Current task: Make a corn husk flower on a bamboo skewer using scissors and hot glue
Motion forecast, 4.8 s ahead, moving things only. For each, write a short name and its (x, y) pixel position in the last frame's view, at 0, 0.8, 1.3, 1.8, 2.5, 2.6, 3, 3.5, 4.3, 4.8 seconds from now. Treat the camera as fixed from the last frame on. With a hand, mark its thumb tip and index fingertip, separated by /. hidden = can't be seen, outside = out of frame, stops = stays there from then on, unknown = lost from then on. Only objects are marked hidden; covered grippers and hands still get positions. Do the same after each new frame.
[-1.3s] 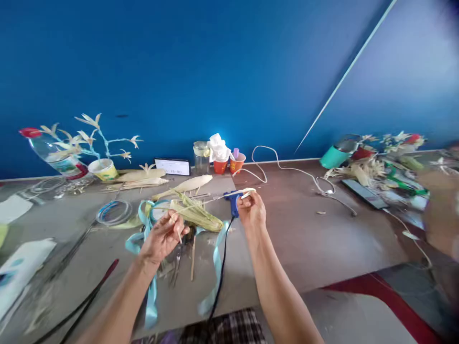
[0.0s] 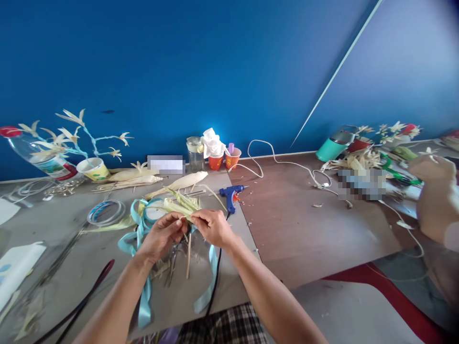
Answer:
thin bamboo skewer with husk tip: (182, 221) (182, 223) (197, 213) (187, 209) (184, 208) (183, 209) (186, 209) (186, 211) stops
narrow corn husk strip: (185, 217) (181, 221) (191, 220) (174, 212) (173, 208) (172, 209) (175, 211) stops
left hand: (182, 221)/(183, 221) (178, 216)/(178, 217) (190, 227)/(190, 227) (169, 210)/(170, 224) (170, 211)/(164, 205) (169, 210)/(161, 200) (168, 210)/(164, 212) (160, 211)/(159, 224) (168, 211)/(163, 214) (170, 212)/(165, 211)
right hand: (193, 218)/(189, 225) (185, 230)/(189, 235) (209, 200)/(209, 206) (204, 203)/(208, 212) (198, 210)/(200, 217) (198, 211)/(199, 217) (199, 209)/(200, 215) (197, 211)/(197, 216) (197, 212)/(198, 218) (193, 217)/(194, 223)

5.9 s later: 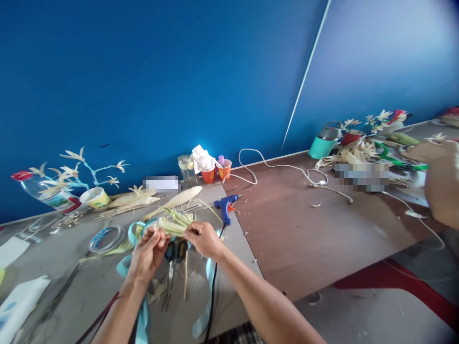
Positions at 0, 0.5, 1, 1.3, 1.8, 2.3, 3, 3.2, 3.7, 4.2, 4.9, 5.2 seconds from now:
thin bamboo skewer with husk tip: (174, 230) (173, 233) (172, 236) (174, 233) (174, 234) (178, 236) (184, 237) (184, 236) (184, 236) (186, 235) (174, 240) (155, 231)
narrow corn husk strip: (166, 231) (164, 232) (163, 237) (165, 232) (164, 234) (169, 237) (182, 242) (183, 241) (182, 241) (184, 241) (174, 237) (156, 217)
left hand: (160, 233)/(158, 231) (158, 232)/(155, 240) (149, 235)/(153, 246) (162, 235)/(160, 228) (161, 234)/(160, 235) (170, 237)/(166, 241) (186, 248)/(181, 250) (185, 248)/(182, 250) (184, 250)/(179, 252) (185, 253)/(180, 256) (176, 240)/(172, 247) (158, 233)/(158, 237)
right hand: (185, 234)/(186, 240) (184, 236)/(186, 242) (184, 239)/(186, 244) (185, 238)/(189, 244) (185, 236)/(190, 241) (188, 233)/(192, 239) (188, 231)/(191, 237) (189, 229)/(191, 235) (189, 228)/(192, 233) (191, 227)/(193, 232) (200, 220)/(200, 208) (185, 245)/(179, 248)

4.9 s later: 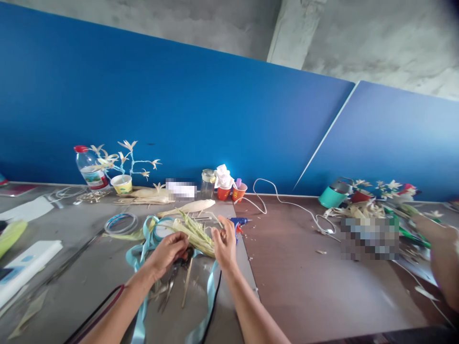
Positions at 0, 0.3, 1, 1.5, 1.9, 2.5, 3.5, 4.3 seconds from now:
thin bamboo skewer with husk tip: (189, 240) (176, 226) (178, 230) (179, 229) (181, 232) (181, 232) (184, 232) (178, 224)
narrow corn husk strip: (190, 237) (180, 214) (182, 222) (182, 223) (184, 223) (184, 225) (187, 226) (181, 217)
black-handled scissors: (174, 277) (174, 277) (182, 282) (176, 279) (182, 247) (182, 248) (201, 236) (199, 241)
left hand: (191, 241)/(185, 246) (179, 228)/(177, 233) (182, 231)/(179, 238) (183, 230)/(179, 238) (184, 233)/(182, 235) (183, 233)/(181, 234) (186, 234)/(186, 237) (177, 228)/(177, 231)
right hand: (216, 229)/(218, 218) (196, 248)/(190, 249) (186, 269)/(178, 265) (188, 265)/(177, 266) (200, 239)/(197, 237) (201, 248)/(188, 233) (203, 241)/(210, 232) (198, 251)/(194, 249)

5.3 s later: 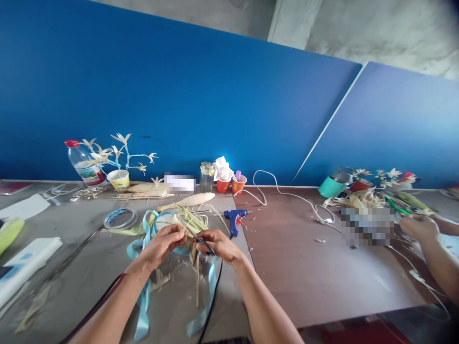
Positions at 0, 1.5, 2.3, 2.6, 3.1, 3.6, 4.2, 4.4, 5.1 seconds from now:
thin bamboo skewer with husk tip: (184, 229) (187, 229) (191, 236) (198, 234) (196, 235) (196, 234) (196, 235) (196, 237) (193, 233)
black-handled scissors: (197, 238) (187, 259) stops
left hand: (185, 233)/(181, 238) (184, 230)/(182, 238) (194, 235)/(189, 241) (197, 236)/(190, 243) (196, 239)/(190, 244) (195, 238)/(188, 244) (195, 237)/(190, 244) (196, 243)/(190, 248) (188, 229)/(187, 232)
right hand: (195, 247)/(191, 246) (188, 264)/(189, 243) (195, 241)/(192, 242) (201, 231)/(197, 231) (197, 235)/(197, 239) (199, 229)/(201, 238) (200, 231)/(201, 240) (200, 232)/(200, 241) (199, 233)/(198, 242)

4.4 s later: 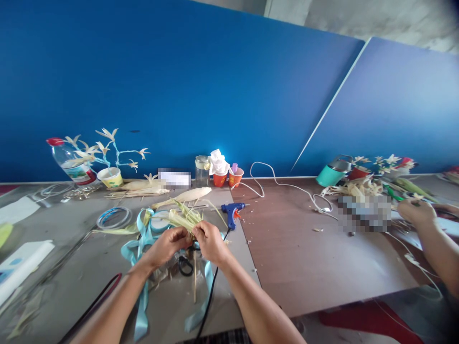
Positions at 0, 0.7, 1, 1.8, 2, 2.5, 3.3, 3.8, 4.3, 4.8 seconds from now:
left hand: (192, 240)/(186, 245) (182, 226)/(181, 229) (182, 226)/(180, 225) (180, 225)/(176, 233) (178, 225)/(173, 232) (180, 224)/(178, 217) (177, 222)/(173, 235) (187, 227)/(185, 222) (190, 232)/(188, 236) (191, 235)/(187, 241)

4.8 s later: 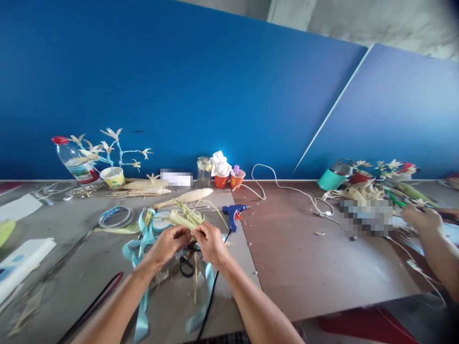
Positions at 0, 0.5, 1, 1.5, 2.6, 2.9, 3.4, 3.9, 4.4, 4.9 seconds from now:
left hand: (193, 236)/(189, 242) (192, 236)/(188, 241) (191, 242)/(189, 244) (191, 245)/(189, 246) (193, 236)/(191, 242) (186, 225)/(192, 241) (193, 231)/(186, 238) (185, 223)/(189, 240) (190, 229)/(189, 236) (187, 230)/(188, 231)
right hand: (194, 232)/(193, 240) (195, 232)/(191, 232) (194, 238)/(189, 239) (193, 237)/(189, 238) (196, 231)/(195, 234) (200, 226)/(199, 231) (198, 229)/(195, 234) (198, 226)/(197, 231) (197, 229)/(194, 233) (201, 226)/(197, 231)

